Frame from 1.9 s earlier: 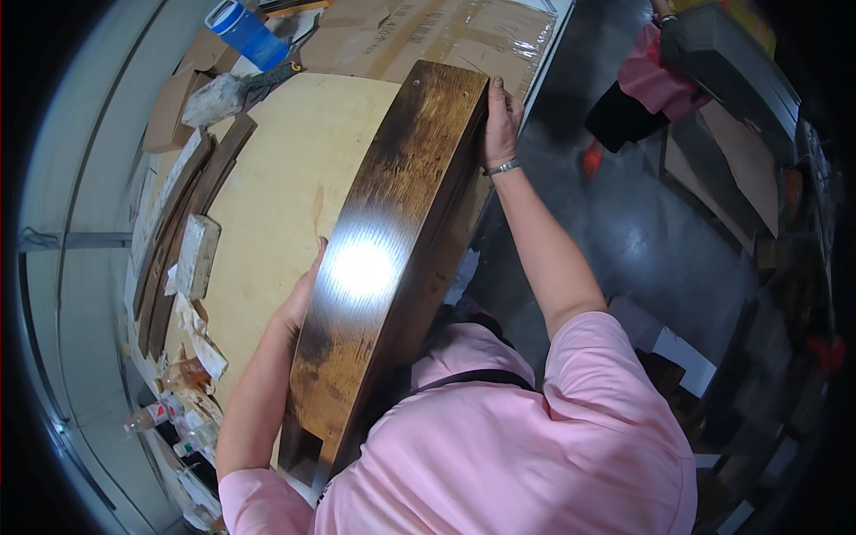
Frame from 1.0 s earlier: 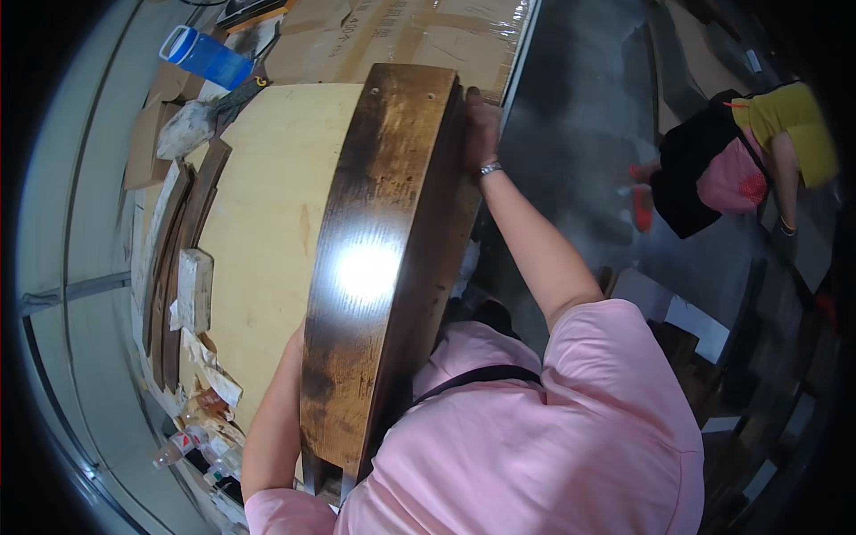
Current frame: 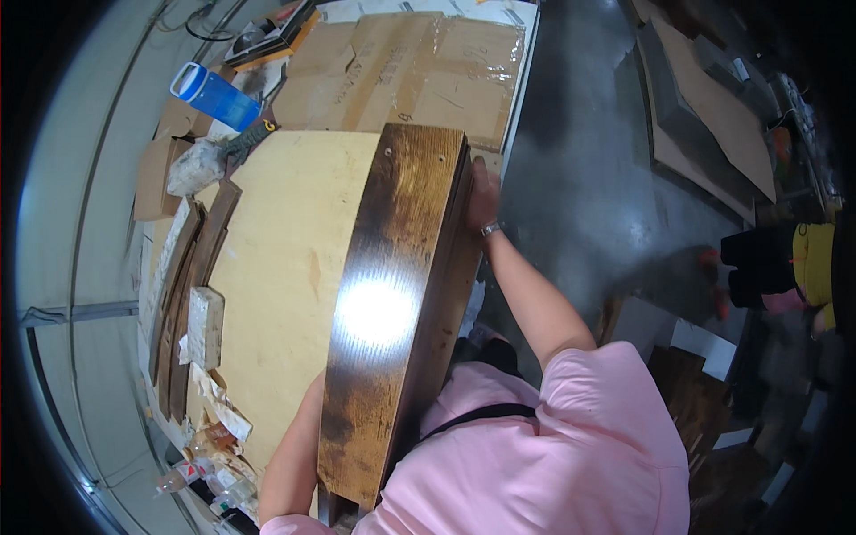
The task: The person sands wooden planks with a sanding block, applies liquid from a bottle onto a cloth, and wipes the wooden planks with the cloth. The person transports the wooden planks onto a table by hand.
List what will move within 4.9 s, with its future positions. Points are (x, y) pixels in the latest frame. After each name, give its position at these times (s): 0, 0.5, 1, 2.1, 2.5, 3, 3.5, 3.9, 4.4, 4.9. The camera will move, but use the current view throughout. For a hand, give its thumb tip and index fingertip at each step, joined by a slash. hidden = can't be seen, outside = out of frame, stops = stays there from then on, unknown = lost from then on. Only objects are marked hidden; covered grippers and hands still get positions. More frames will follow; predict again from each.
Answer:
stack of dark wooden planks: (385, 321) (392, 325) (382, 413) (361, 488) (361, 488) (361, 488) (371, 459) (395, 460) (382, 473) (345, 525)
right hand: (476, 161)/(469, 173) (480, 171)/(473, 164) (490, 142)/(470, 149) (468, 274)/(471, 273) (442, 501)/(447, 486) outside/(350, 507) (348, 347)/(357, 326) (380, 347)/(388, 332) (385, 346)/(396, 332) (244, 423)/(245, 412)

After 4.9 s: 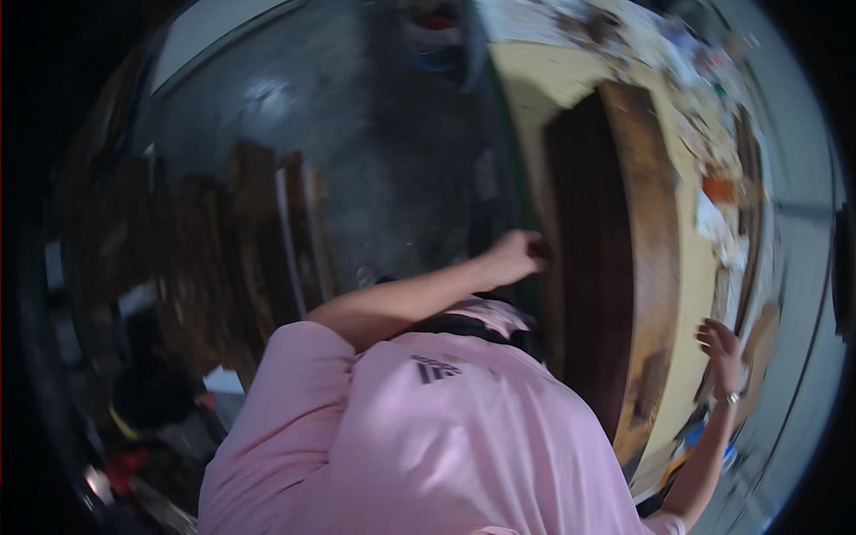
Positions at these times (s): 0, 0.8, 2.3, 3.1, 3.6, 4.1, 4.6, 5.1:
slotted brown wooden plank: (283, 240) (283, 240) (301, 245) (329, 126) (477, 97) (587, 319) (621, 423) (601, 399)
left hand: (547, 264)/(547, 258) (329, 318)/(325, 316) (315, 288)/(314, 288) (273, 279)/(272, 263) (241, 166)/(249, 147) (466, 114)/(523, 121) (671, 358)/(689, 358) (658, 354)/(678, 347)
right hand: (711, 330)/(706, 321) (399, 290)/(404, 285) (407, 316)/(407, 309) (318, 194)/(316, 168) (294, 135)/(321, 108) (568, 394)/(579, 347) (629, 485)/(626, 450) (588, 492)/(568, 486)

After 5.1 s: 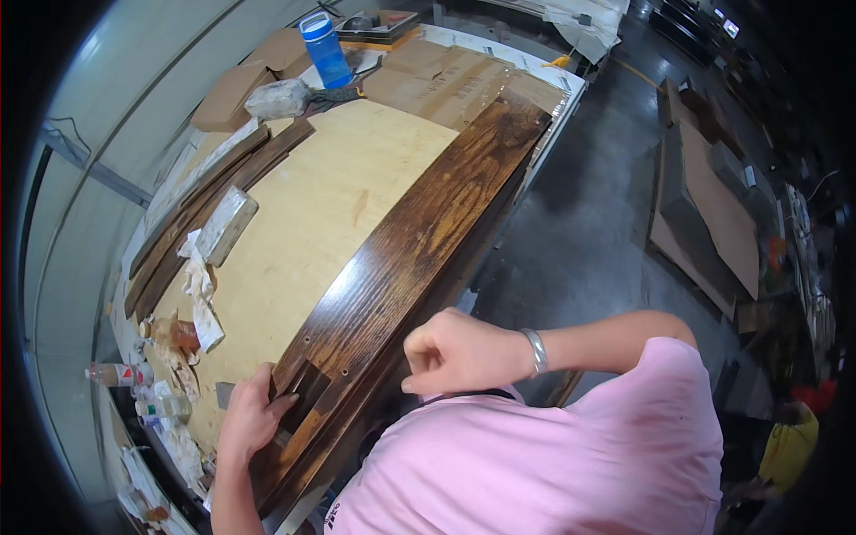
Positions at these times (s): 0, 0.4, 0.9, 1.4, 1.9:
slotted brown wooden plank: (381, 274) (338, 352) (291, 431) (294, 443) (309, 404)
left hand: (290, 399)/(268, 388) (244, 403)/(222, 377) (302, 498)/(236, 440) (297, 496)/(245, 452) (228, 516)/(193, 514)
right hand: (411, 394)/(433, 392) (423, 326)/(336, 275) (420, 318)/(320, 293) (418, 314)/(330, 300) (425, 308)/(334, 291)

